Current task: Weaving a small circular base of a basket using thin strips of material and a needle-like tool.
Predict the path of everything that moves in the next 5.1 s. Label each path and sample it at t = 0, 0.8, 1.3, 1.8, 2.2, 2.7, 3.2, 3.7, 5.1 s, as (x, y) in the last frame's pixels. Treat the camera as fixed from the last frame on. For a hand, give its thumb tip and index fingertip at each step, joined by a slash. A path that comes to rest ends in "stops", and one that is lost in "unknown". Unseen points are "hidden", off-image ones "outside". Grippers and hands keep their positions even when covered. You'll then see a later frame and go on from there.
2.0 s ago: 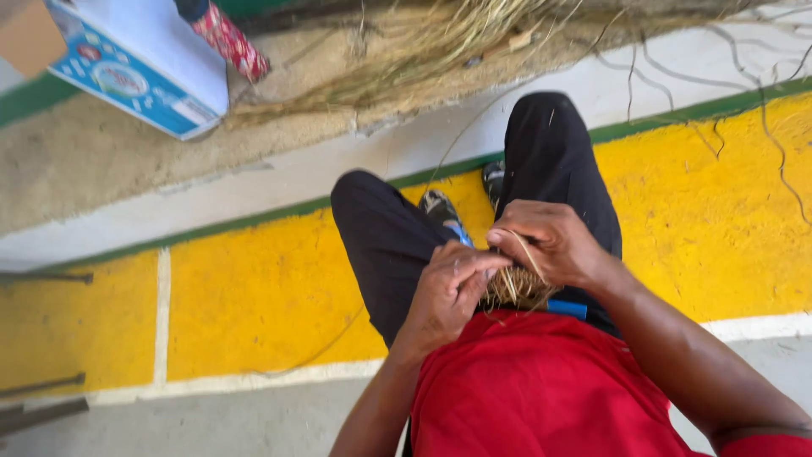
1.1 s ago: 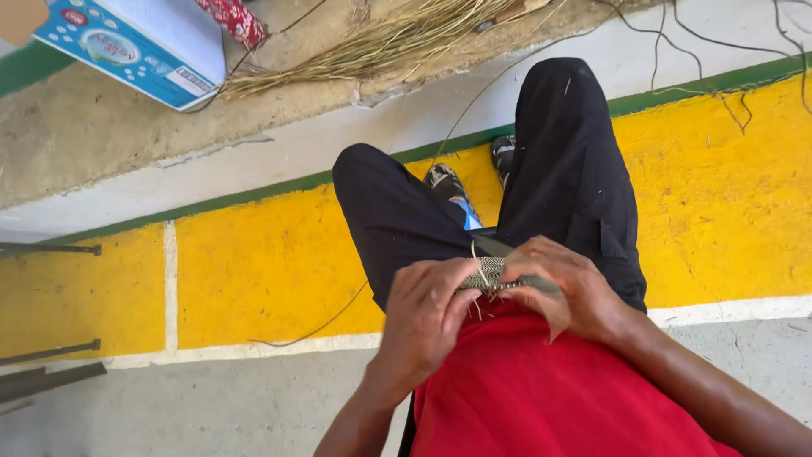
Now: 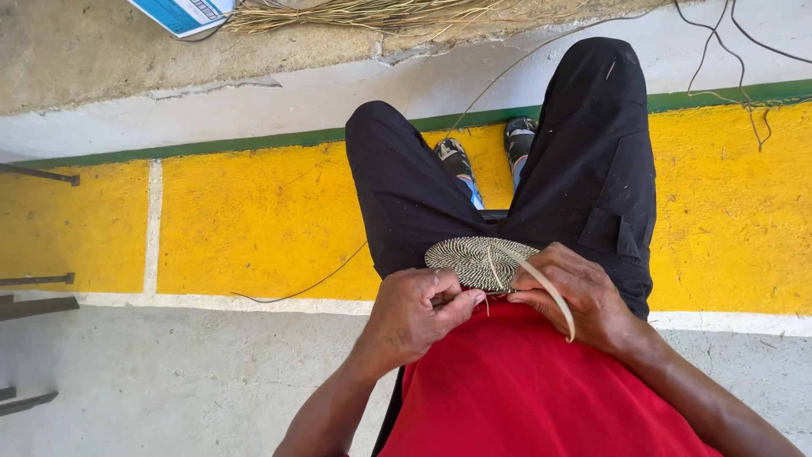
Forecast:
round woven basket base: (483, 264) (487, 246) (490, 260) (516, 226) (517, 234) (528, 233) (528, 235) (525, 239) (493, 213)
thin pale weaving strip: (530, 268) (589, 169) (515, 375) (536, 381) (543, 351) (550, 339) (540, 373) (544, 379) (413, 139)
left hand: (478, 298)/(455, 310) (463, 240)/(462, 219) (500, 234)/(503, 248) (514, 263)/(507, 232) (513, 241)/(510, 225) (519, 246)/(517, 231) (515, 256)/(515, 239) (515, 266)/(520, 244) (445, 194)/(443, 176)
right hand: (514, 306)/(516, 283) (529, 255)/(537, 246) (546, 205)/(532, 197) (554, 184)/(542, 192) (543, 223)/(527, 192) (549, 212)/(541, 214) (582, 226)/(571, 196) (571, 242)/(565, 242) (609, 172)/(594, 149)

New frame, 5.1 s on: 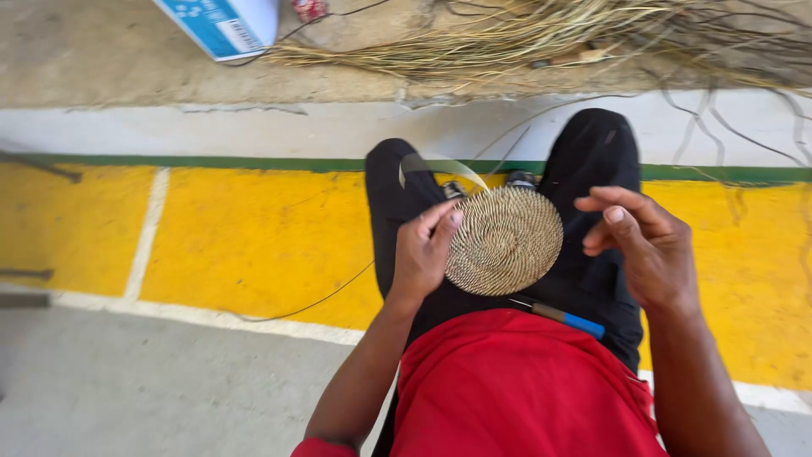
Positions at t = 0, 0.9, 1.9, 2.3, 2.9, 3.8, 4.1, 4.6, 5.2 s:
round woven basket base: (502, 240) (487, 216) (496, 238) (512, 276) (513, 286) (525, 268) (523, 267) (517, 273) (522, 273)
thin pale weaving strip: (438, 165) (396, 155) (541, 152) (578, 215) (590, 186) (602, 210) (604, 215) (570, 286) (555, 206)
left hand: (461, 218)/(460, 202) (433, 203)/(439, 190) (496, 256)/(495, 227) (497, 281)/(503, 268) (500, 271)/(507, 258) (521, 246)/(547, 239) (522, 245)/(548, 237) (511, 253)/(543, 243) (513, 261)/(542, 256)
right hand: (612, 213)/(599, 192) (514, 274)/(507, 258) (538, 258)/(540, 236) (545, 297)/(538, 281) (537, 293)/(534, 278) (613, 305)/(602, 297) (570, 265)/(576, 259) (549, 267)/(549, 253) (588, 188)/(583, 182)

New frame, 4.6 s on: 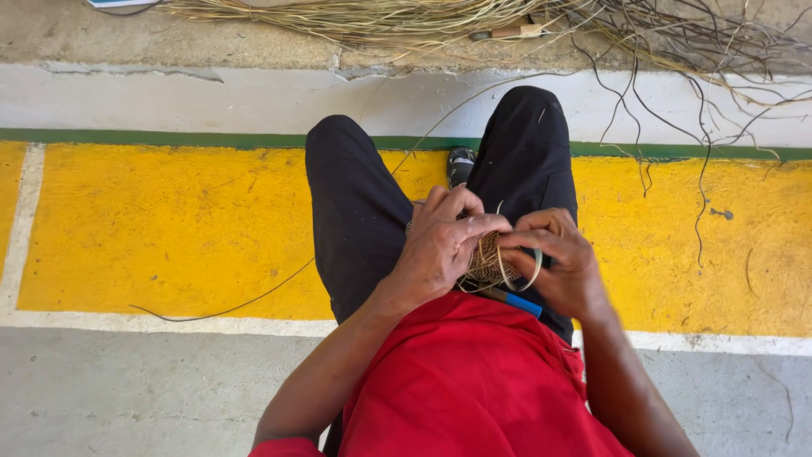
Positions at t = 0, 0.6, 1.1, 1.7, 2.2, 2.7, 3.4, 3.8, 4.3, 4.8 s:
thin pale weaving strip: (534, 270) (521, 189) (600, 193) (564, 188) (560, 199) (522, 261) (563, 215) (541, 213) (551, 185) (549, 201)
left hand: (478, 238)/(511, 228) (480, 246)/(511, 242) (480, 253)/(513, 247) (495, 237)/(509, 231) (493, 230)/(509, 222) (486, 245)/(511, 234) (488, 247)/(510, 237) (495, 245)/(509, 237) (485, 234)/(502, 226) (483, 236)/(502, 219)
right hand: (513, 251)/(514, 238) (555, 171)/(550, 164) (574, 182)/(575, 178) (559, 275)/(564, 258) (525, 242)/(534, 238) (518, 228)/(515, 218) (527, 219)/(527, 212) (604, 148)/(606, 153) (565, 268)/(570, 249) (517, 240)/(526, 235)

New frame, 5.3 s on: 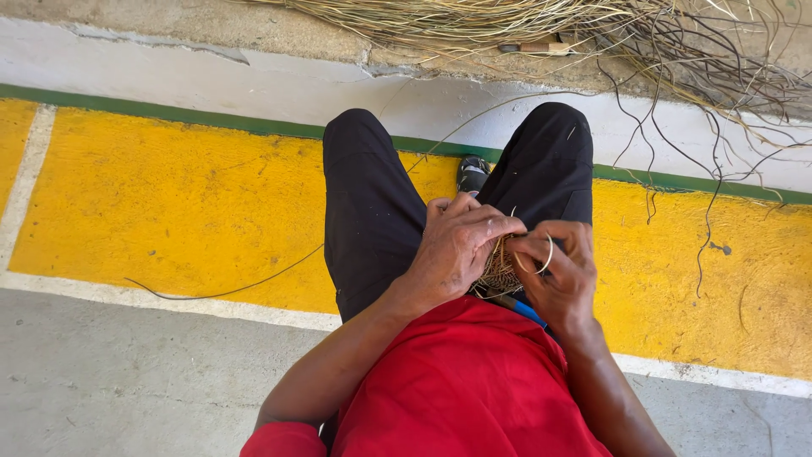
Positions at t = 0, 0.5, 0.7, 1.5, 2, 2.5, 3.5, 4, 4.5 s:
round woven basket base: (497, 268) (510, 271) (507, 270) (517, 277) (500, 269) (505, 268) (506, 276) (501, 286) (503, 288)
thin pale weaving strip: (549, 251) (521, 229) (542, 220) (549, 226) (555, 215) (562, 221) (558, 262) (527, 321) (507, 330)
left hand: (496, 241)/(521, 226) (498, 249)/(525, 243) (495, 246)/(521, 241) (504, 256)/(525, 251) (485, 245)/(517, 235) (487, 248)/(521, 233) (500, 256)/(525, 238) (482, 269)/(519, 261) (487, 278)/(523, 275)
right hand: (515, 253)/(520, 242) (532, 211)/(529, 207) (542, 199)/(539, 194) (584, 171)/(579, 171) (559, 292)/(564, 274) (532, 259)/(542, 252) (517, 262)/(524, 254) (524, 271)/(521, 261) (506, 278)/(499, 269)

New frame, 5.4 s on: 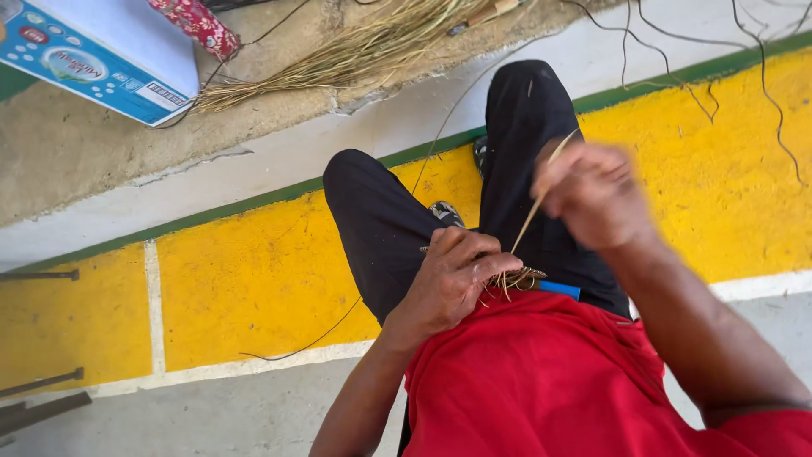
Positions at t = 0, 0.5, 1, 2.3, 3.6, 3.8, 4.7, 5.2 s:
round woven basket base: (505, 275) (512, 264) (479, 259) (508, 265) (491, 247) (491, 246) (495, 259) (490, 262)
thin pale weaving strip: (535, 207) (576, 257) (536, 211) (571, 180) (529, 163) (539, 179) (529, 258) (531, 170)
left hand: (488, 271)/(516, 262) (484, 265)/(498, 244) (448, 291)/(453, 276) (490, 249)/(500, 235) (482, 222)/(499, 206) (479, 226)/(498, 207) (485, 246)/(509, 230) (486, 240)/(497, 228)
right hand: (549, 194)/(547, 209) (542, 273)/(538, 245) (519, 294)/(499, 276) (527, 235)/(527, 215) (559, 206)/(578, 175) (525, 227)/(531, 209) (524, 215)/(513, 209) (532, 171)/(524, 169)

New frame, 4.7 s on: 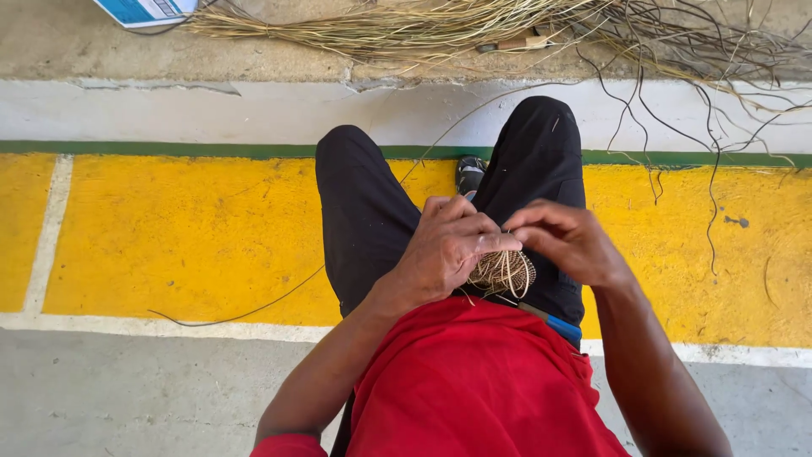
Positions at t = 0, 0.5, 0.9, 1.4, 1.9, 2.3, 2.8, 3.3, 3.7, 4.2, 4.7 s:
thin pale weaving strip: (518, 277) (542, 195) (545, 189) (551, 216) (545, 231) (545, 232) (523, 262) (513, 230) (505, 236) (518, 238) (530, 232)
left hand: (486, 253)/(518, 243) (491, 248)/(509, 238) (490, 249)/(504, 242) (487, 238)/(516, 230) (489, 236)/(514, 227) (488, 240)/(515, 228) (482, 247)/(510, 236) (489, 260)/(516, 254) (493, 244)/(502, 239) (492, 239)/(503, 231) (480, 238)/(504, 227)
right hand: (523, 235)/(514, 227) (544, 196)/(535, 193) (528, 220)/(525, 238) (541, 268)/(551, 246) (518, 247)/(523, 244) (516, 246)/(526, 240) (520, 253)/(519, 246) (531, 208)/(527, 204) (514, 225)/(510, 232) (536, 235)/(524, 234) (513, 261)/(522, 249)

